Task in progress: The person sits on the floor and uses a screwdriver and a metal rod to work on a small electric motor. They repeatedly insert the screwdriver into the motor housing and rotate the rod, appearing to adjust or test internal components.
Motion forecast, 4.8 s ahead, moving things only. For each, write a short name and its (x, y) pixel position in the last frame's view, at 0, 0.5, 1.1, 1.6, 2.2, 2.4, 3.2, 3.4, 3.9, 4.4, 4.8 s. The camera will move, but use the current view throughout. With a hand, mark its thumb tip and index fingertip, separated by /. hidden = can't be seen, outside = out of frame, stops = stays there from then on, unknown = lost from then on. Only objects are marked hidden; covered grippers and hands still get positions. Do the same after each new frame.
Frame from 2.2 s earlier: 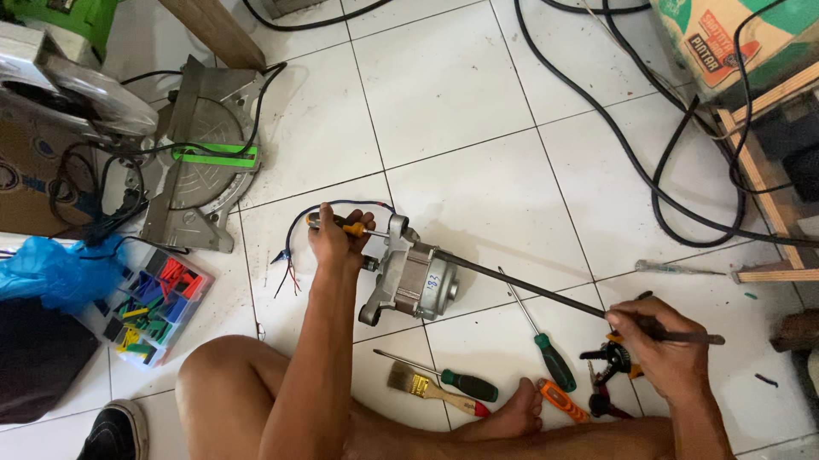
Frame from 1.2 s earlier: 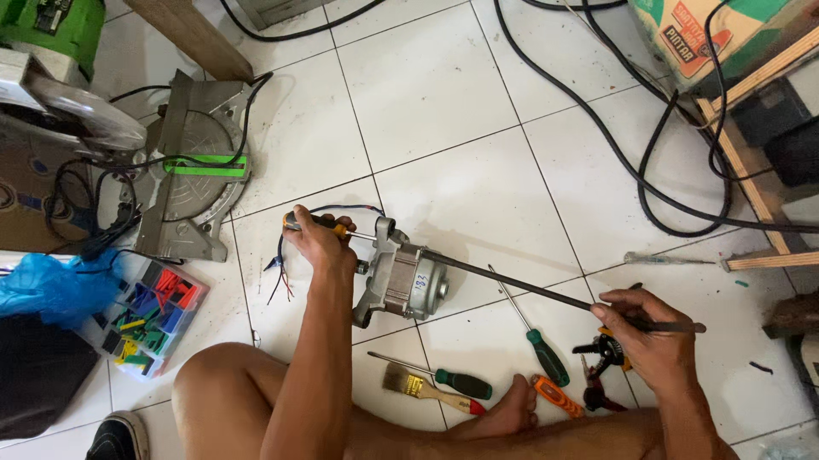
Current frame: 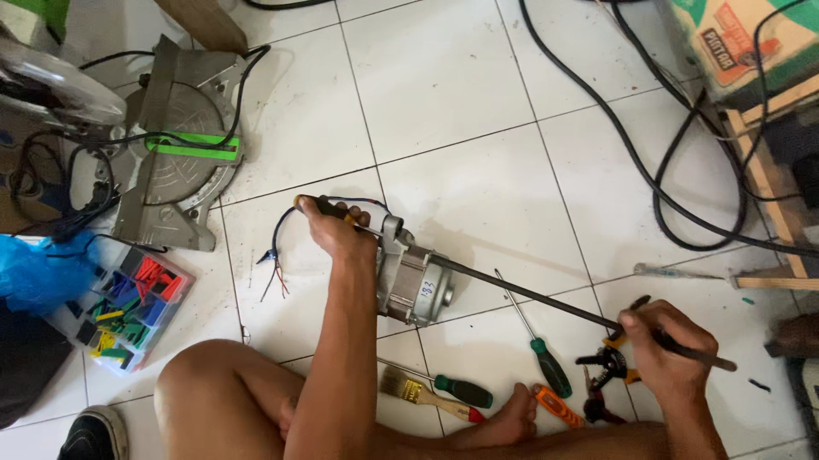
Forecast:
black and yellow screwdriver: (343, 216) (332, 209) (328, 215) (330, 219) (331, 219) (331, 221) (331, 221) (333, 221) (339, 224) (330, 223) (327, 224)
left hand: (302, 201)/(325, 211) (289, 202)/(318, 207) (286, 206)/(310, 207) (289, 213)/(314, 214) (288, 214)/(313, 213) (291, 217)/(315, 216) (285, 214)/(314, 216) (288, 214)/(315, 217) (297, 208)/(313, 217) (288, 214)/(314, 215) (283, 214)/(309, 214)
right hand: (628, 313)/(634, 332) (641, 296)/(624, 317) (631, 299)/(619, 322) (630, 300)/(618, 323) (629, 299)/(618, 323) (628, 299)/(617, 322) (627, 299)/(618, 325) (629, 298)/(617, 322) (655, 314)/(627, 311) (720, 333)/(672, 327) (680, 267)/(653, 324)

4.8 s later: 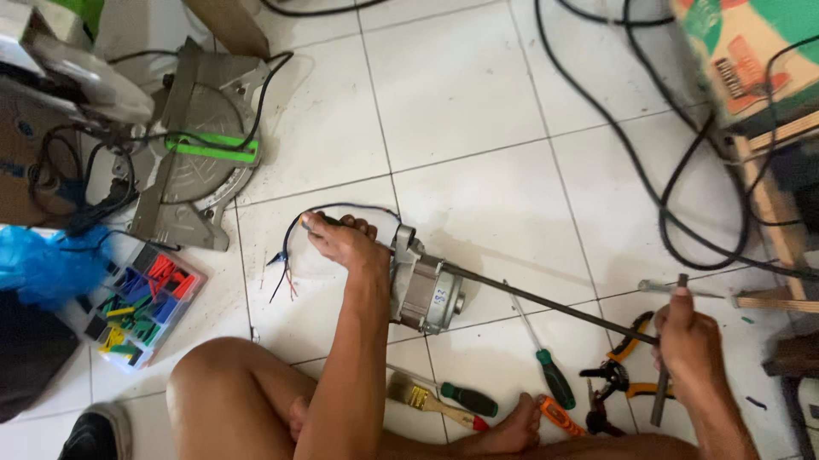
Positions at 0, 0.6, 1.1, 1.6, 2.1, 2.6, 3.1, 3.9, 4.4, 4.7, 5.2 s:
black and yellow screwdriver: (344, 229) (346, 227) (347, 226) (348, 231) (349, 230) (345, 221) (403, 225) (419, 185) (416, 190) (396, 209) (399, 210)
long T-handle metal rod: (563, 309) (568, 312) (560, 318) (561, 319) (559, 321) (562, 322) (609, 332) (616, 321) stops
small silver electric motor: (425, 290) (425, 290) (425, 290) (425, 290) (425, 290) (425, 290) (424, 295) (448, 243) (455, 202) (447, 207) (451, 210)
left hand: (303, 217)/(327, 218) (306, 216)/(329, 217) (309, 215)/(333, 221) (308, 218)/(329, 221) (313, 217)/(332, 217) (299, 204)/(322, 207) (447, 252)/(402, 241) (454, 207)/(425, 203) (453, 197)/(423, 190) (436, 214)/(405, 206) (437, 221)/(402, 219)
right hand: (686, 288)/(658, 342) (662, 360)/(690, 325) (625, 365)/(622, 331) (643, 352)/(617, 336) (659, 342)/(633, 348) (662, 351)/(625, 345) (724, 371)/(677, 365) (739, 362)/(676, 358) stops

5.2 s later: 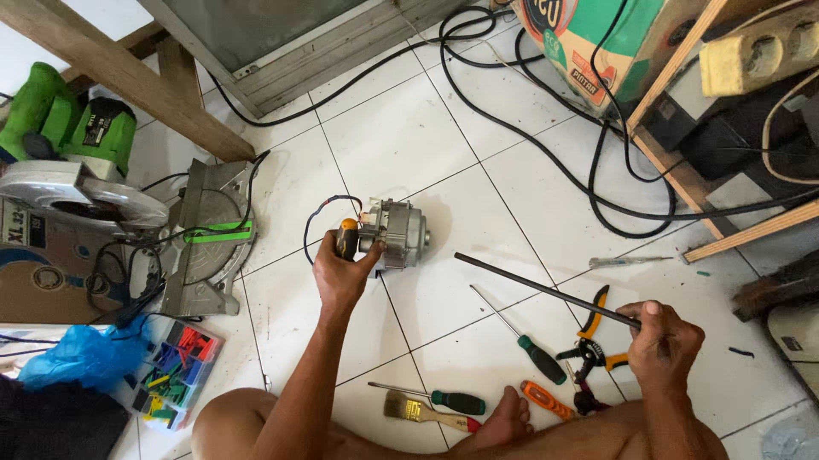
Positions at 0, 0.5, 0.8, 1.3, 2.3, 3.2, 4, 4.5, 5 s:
black and yellow screwdriver: (347, 243) (386, 189) (391, 188) (397, 186) (416, 266) (376, 323) (270, 302) (298, 294) (305, 292)
long T-handle metal rod: (559, 295) (555, 296) (555, 298) (553, 297) (554, 302) (554, 307) (571, 301) (562, 312) (550, 314)
small silver electric motor: (393, 235) (397, 241) (397, 241) (392, 241) (398, 254) (384, 273) (376, 271) stops
left hand: (379, 245)/(352, 250) (416, 201)/(380, 194) (428, 210)/(390, 196) (414, 207)/(387, 193) (421, 283)/(418, 247) (392, 304)/(394, 306) (227, 294)/(246, 292) (258, 291)/(263, 286) (257, 296)/(268, 289)
right hand: (656, 304)/(622, 315) (651, 306)/(619, 316) (645, 306)/(618, 315) (641, 303)/(613, 312) (643, 304)/(616, 315) (651, 308)/(620, 322) (680, 301)/(644, 317) (660, 307)/(640, 317) (650, 292)/(616, 320)

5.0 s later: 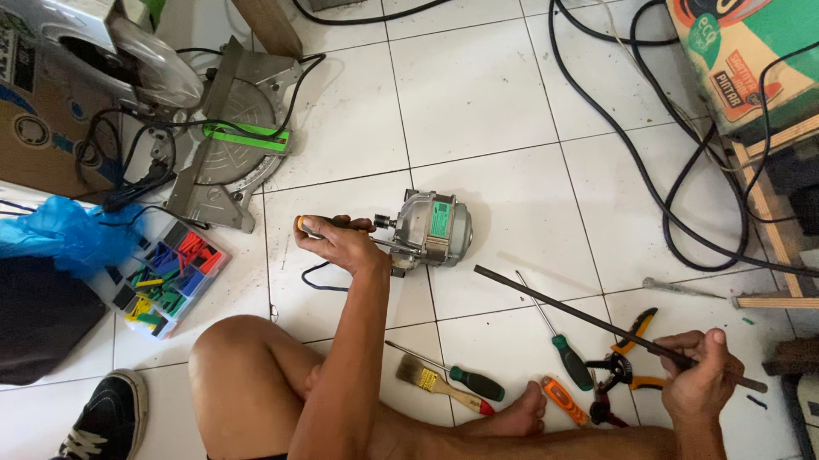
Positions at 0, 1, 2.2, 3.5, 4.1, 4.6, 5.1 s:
long T-handle metal rod: (591, 319) (591, 319) (575, 303) (551, 289) (561, 283) (566, 292) (557, 292)
left hand: (301, 222)/(307, 216) (316, 217)/(305, 230) (314, 235)/(308, 224) (318, 219)/(315, 223) stops
right hand: (718, 329)/(660, 344) (712, 328)/(659, 342) (690, 290)/(648, 314) (646, 295)/(648, 297) (662, 312)/(661, 285) (671, 310)/(653, 302) (659, 292)/(657, 339)

